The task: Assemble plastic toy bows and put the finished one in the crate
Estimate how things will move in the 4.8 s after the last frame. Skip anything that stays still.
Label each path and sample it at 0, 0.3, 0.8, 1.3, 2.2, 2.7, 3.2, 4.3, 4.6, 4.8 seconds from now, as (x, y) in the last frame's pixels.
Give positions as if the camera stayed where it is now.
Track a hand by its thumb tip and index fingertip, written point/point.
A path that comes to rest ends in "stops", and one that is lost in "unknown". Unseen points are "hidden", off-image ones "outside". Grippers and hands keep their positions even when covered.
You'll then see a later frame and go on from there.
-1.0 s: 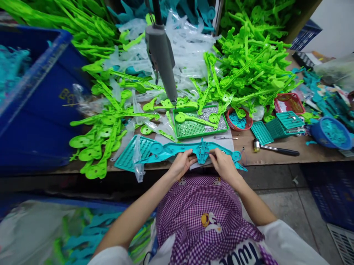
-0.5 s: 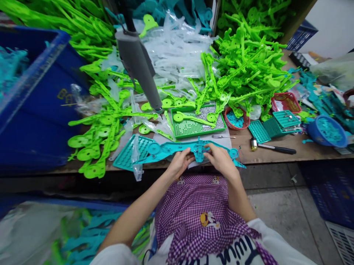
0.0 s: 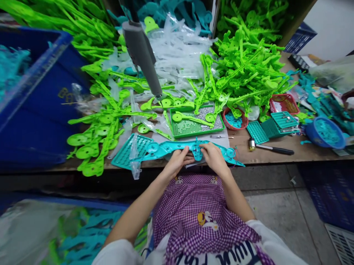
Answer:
left hand: (193, 147)/(193, 155) (191, 155)/(192, 153) (188, 144)/(188, 145) (186, 145)/(184, 147) (187, 145)/(186, 147) (187, 145)/(185, 146) (186, 146)/(184, 147) (187, 144)/(186, 145) (185, 142)/(183, 144) (179, 136)/(178, 138)

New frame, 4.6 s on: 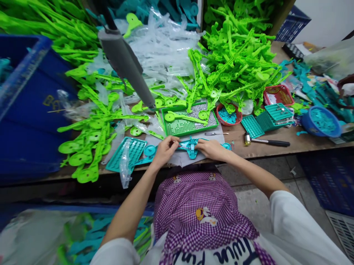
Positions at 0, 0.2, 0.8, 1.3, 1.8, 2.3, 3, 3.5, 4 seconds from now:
teal plastic toy bow body: (191, 147) (191, 147) (197, 148) (203, 142) (203, 142) (204, 143) (203, 145) (199, 145) (191, 142)
left hand: (178, 142)/(176, 144) (171, 136)/(171, 138) (138, 152)/(137, 154) (150, 146)/(150, 148) (150, 150)/(149, 152) (158, 150)/(157, 151) (131, 149)/(131, 149) (134, 149)/(134, 151) (116, 139)/(111, 133)
right hand: (199, 149)/(194, 150) (197, 146)/(194, 145) (200, 150)/(198, 142) (232, 195)/(192, 180) (210, 166)/(208, 158) (227, 137)/(228, 142) (205, 138)/(205, 136) (191, 155)/(182, 149) (143, 130)/(133, 123)

